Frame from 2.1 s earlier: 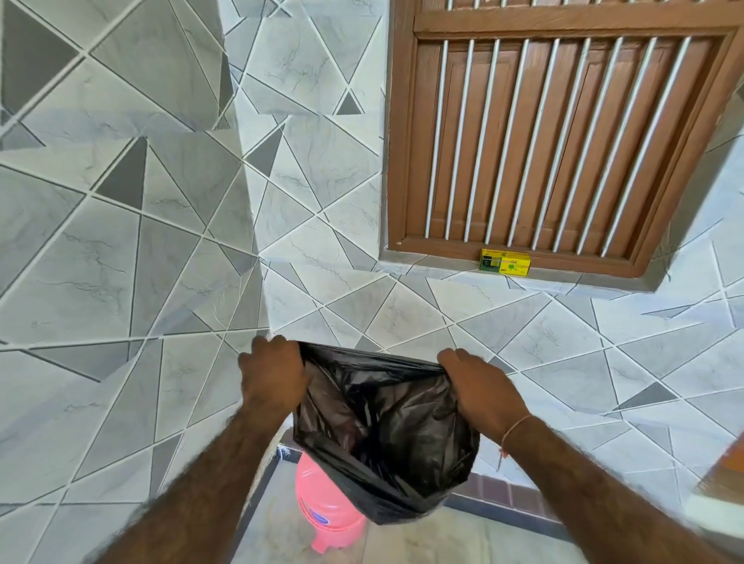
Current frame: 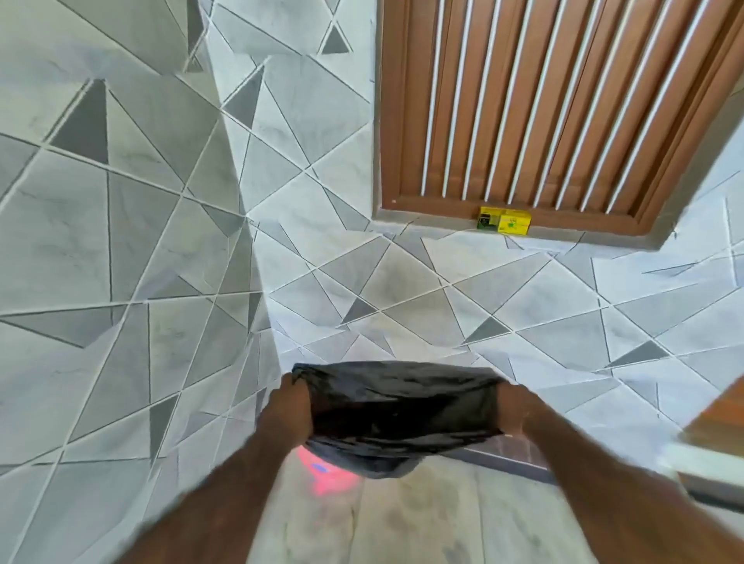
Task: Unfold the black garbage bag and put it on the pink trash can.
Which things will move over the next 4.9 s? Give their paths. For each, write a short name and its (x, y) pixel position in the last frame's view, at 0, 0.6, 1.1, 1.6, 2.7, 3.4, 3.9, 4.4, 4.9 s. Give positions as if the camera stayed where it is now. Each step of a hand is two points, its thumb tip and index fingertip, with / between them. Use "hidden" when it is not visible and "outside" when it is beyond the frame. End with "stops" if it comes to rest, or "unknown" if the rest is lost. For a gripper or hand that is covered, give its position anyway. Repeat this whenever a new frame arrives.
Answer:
black garbage bag: (398, 416) (400, 375) (360, 411) (291, 342) (293, 352) (282, 350) (271, 370) (271, 379) (272, 391)
left hand: (301, 410)/(303, 384) (321, 355)/(310, 330) (270, 400)/(273, 383) (206, 342)/(207, 327) (233, 349)/(228, 329) (225, 362)/(217, 342) (222, 369)/(211, 346) (217, 384)/(204, 361) (222, 389)/(215, 368)
right hand: (496, 406)/(495, 399) (490, 348)/(490, 343) (439, 382)/(437, 377) (365, 335)/(366, 333) (356, 352)/(361, 337) (339, 339)/(348, 323) (326, 326)/(333, 326) (332, 353)/(334, 344) (319, 364)/(322, 349)

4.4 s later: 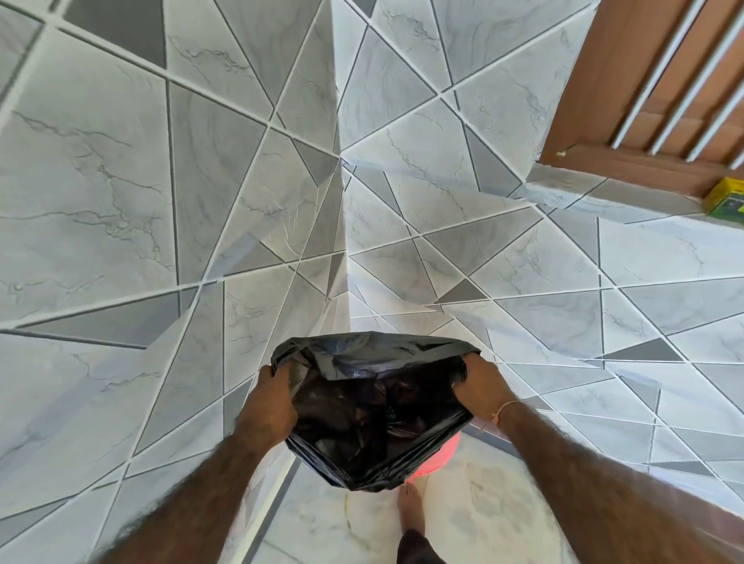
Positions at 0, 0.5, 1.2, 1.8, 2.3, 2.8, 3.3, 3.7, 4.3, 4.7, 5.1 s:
black garbage bag: (374, 407) (373, 418) (418, 393) (412, 384) (414, 400) (415, 412) (414, 434) (412, 430) (411, 431) (413, 419) (411, 413)
left hand: (307, 404)/(289, 365) (310, 404)/(301, 371) (376, 381)/(376, 366) (384, 378)/(383, 360) (380, 395)/(380, 374) (377, 409)/(377, 387) (370, 435)/(368, 423) (366, 430)/(365, 419) (365, 431)/(362, 416) (368, 411)/(366, 400) (377, 385)/(373, 384)
right hand: (460, 384)/(459, 366) (438, 393)/(436, 364) (464, 378)/(466, 359) (443, 388)/(447, 373) (450, 405)/(456, 388) (452, 417)/(460, 404) (457, 448)/(464, 430) (460, 438)/(463, 426) (458, 434)/(462, 428) (456, 421)/(460, 413) (446, 392)/(449, 398)

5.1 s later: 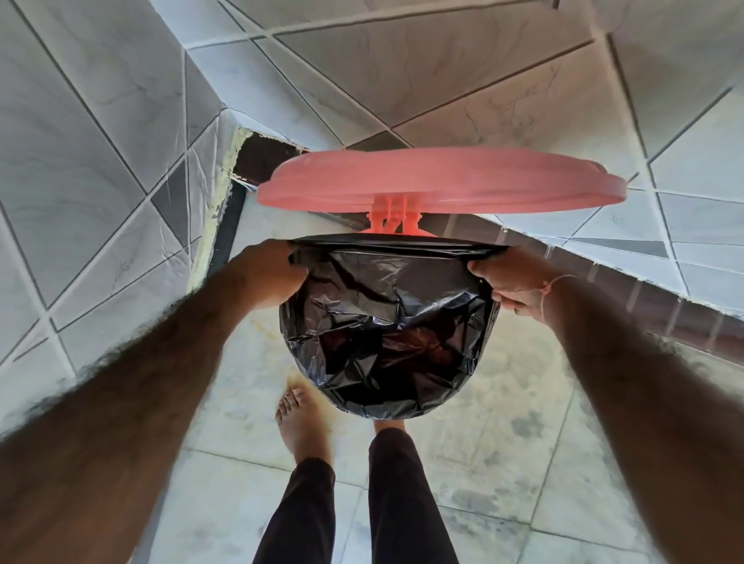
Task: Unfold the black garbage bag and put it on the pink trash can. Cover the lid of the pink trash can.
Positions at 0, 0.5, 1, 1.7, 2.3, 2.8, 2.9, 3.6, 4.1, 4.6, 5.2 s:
pink trash can lid: (439, 180) (439, 180) (439, 180) (439, 180) (439, 180) (439, 180) (439, 180) (439, 180) (439, 180) (439, 180) (437, 272)
left hand: (301, 265)/(294, 252) (335, 236)/(332, 241) (307, 261)/(315, 286) (359, 252)/(363, 253) (344, 258)/(333, 238) (299, 340)/(308, 344) (305, 361)/(315, 360) (308, 276)/(317, 297) (272, 335)/(291, 344) (287, 348)/(301, 366) (287, 264)/(293, 275)
right hand: (470, 266)/(475, 275) (461, 235)/(460, 239) (482, 264)/(469, 285) (430, 260)/(415, 254) (456, 251)/(462, 254) (505, 341)/(494, 355) (487, 362)/(460, 373) (500, 275)/(478, 285) (519, 337)/(486, 349) (514, 355)/(480, 364) (589, 274)/(603, 284)

